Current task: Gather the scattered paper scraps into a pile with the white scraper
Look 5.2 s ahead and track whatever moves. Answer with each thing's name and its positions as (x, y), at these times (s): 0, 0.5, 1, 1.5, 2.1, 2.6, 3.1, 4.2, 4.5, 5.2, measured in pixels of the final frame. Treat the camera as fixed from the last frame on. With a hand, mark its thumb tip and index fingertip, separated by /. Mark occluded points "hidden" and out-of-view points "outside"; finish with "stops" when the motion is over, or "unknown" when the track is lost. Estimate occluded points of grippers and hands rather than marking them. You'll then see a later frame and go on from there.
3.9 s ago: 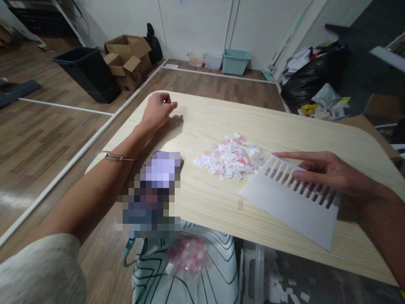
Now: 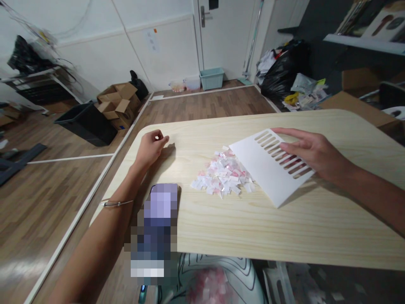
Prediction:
right hand: (273, 145)/(265, 131) (273, 145)/(266, 136) (272, 148)/(268, 142) (272, 148)/(267, 142) (272, 149)/(268, 142) (274, 148)/(268, 142) (276, 148)/(270, 142) (273, 151)/(266, 144) (274, 151)/(267, 147) (276, 152)/(273, 150)

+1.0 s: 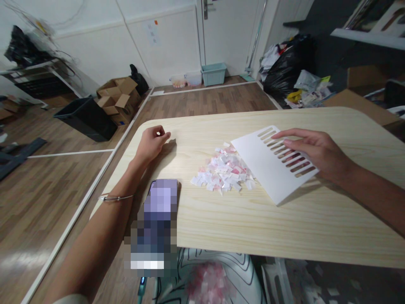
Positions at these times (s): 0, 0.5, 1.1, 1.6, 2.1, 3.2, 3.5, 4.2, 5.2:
white slotted scraper: (275, 162) (276, 163) (275, 163) (276, 163) (275, 163) (273, 164) (273, 164) (276, 164) (285, 150)
right hand: (274, 145)/(270, 139) (274, 145)/(269, 139) (274, 146)/(270, 139) (276, 145)/(270, 139) (278, 145)/(273, 139) (275, 148)/(268, 141) (276, 148)/(269, 144) (278, 149)/(275, 147) (289, 136)/(290, 134)

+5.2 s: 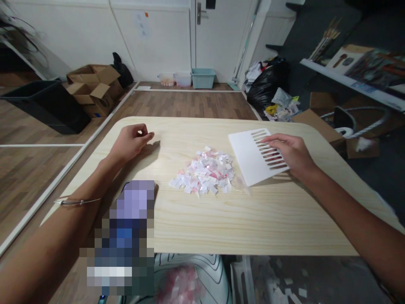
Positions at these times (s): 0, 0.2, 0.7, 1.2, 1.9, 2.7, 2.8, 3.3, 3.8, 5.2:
white slotted scraper: (258, 156) (252, 164) (282, 171) (320, 262) (277, 282) (272, 275) (272, 275) (278, 268) (263, 277) (277, 197)
right hand: (262, 144)/(262, 143) (257, 148)/(256, 146) (279, 148)/(278, 152) (315, 221)/(312, 233) (279, 243)/(276, 256) (274, 239)/(269, 253) (271, 238)/(268, 252) (276, 227)/(277, 240) (263, 239)/(263, 257) (284, 177)/(285, 174)

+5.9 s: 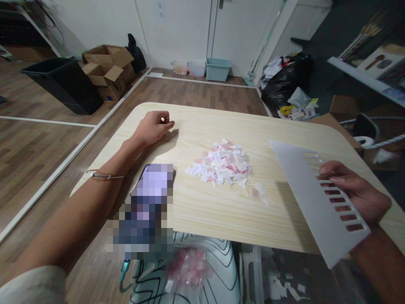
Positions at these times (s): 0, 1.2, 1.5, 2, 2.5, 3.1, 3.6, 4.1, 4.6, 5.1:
white slotted scraper: (320, 198) (346, 246) (332, 259) (353, 269) (354, 248) (354, 230) (348, 231) (342, 232) (335, 233) (311, 191)
left hand: (174, 124)/(166, 126) (174, 125)/(166, 128) (173, 127)/(166, 128) (172, 125)/(167, 128) (173, 125)/(166, 129) (173, 125)/(166, 129) (176, 129)/(166, 135) (148, 207)/(162, 154) (151, 173)/(159, 153) (153, 181)/(161, 159)
right hand: (316, 177)/(325, 176) (336, 209)/(312, 186) (322, 218)/(296, 192) (340, 221)/(313, 198) unknown

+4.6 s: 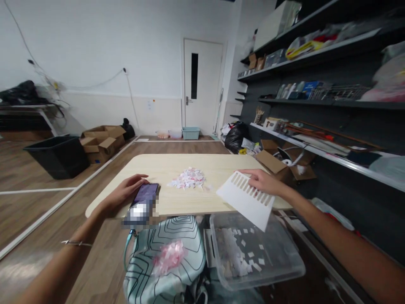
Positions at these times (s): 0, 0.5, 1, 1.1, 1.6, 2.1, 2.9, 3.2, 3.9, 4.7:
white slotted scraper: (247, 198) (233, 181) (246, 180) (244, 178) (244, 179) (242, 179) (240, 183) (240, 189) (247, 190) (238, 184)
left hand: (150, 177)/(150, 178) (150, 181)/(151, 181) (151, 181)/(151, 182) (151, 182)/(150, 182) (147, 182)/(150, 184) (143, 212)/(150, 187) (141, 184)/(143, 177) (142, 184)/(143, 179) (145, 185)/(146, 183) (146, 191)/(148, 187)
right hand: (244, 182)/(235, 176) (230, 170)/(221, 165) (240, 167)/(230, 164) (241, 166)/(231, 163) (244, 165)/(237, 161) (248, 169)/(240, 162) (247, 173)/(239, 172) (249, 178)/(239, 177) (254, 178)/(243, 176) (236, 169)/(233, 168)

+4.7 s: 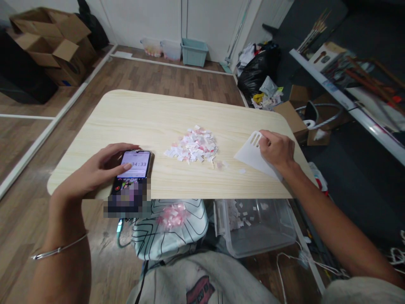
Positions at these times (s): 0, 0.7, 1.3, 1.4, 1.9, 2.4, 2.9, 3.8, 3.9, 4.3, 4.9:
white slotted scraper: (256, 155) (256, 160) (253, 166) (253, 167) (253, 174) (254, 179) (262, 176) (264, 179) (265, 180) (260, 178) (255, 174)
right hand: (262, 137)/(256, 133) (259, 143)/(253, 139) (255, 148)/(249, 143) (254, 150)/(248, 145) (255, 155)/(247, 150) (261, 160)/(251, 152) (268, 156)/(257, 146) (271, 156)/(263, 151) (274, 157)/(266, 152) (270, 158)/(264, 154) (265, 155)/(256, 149)

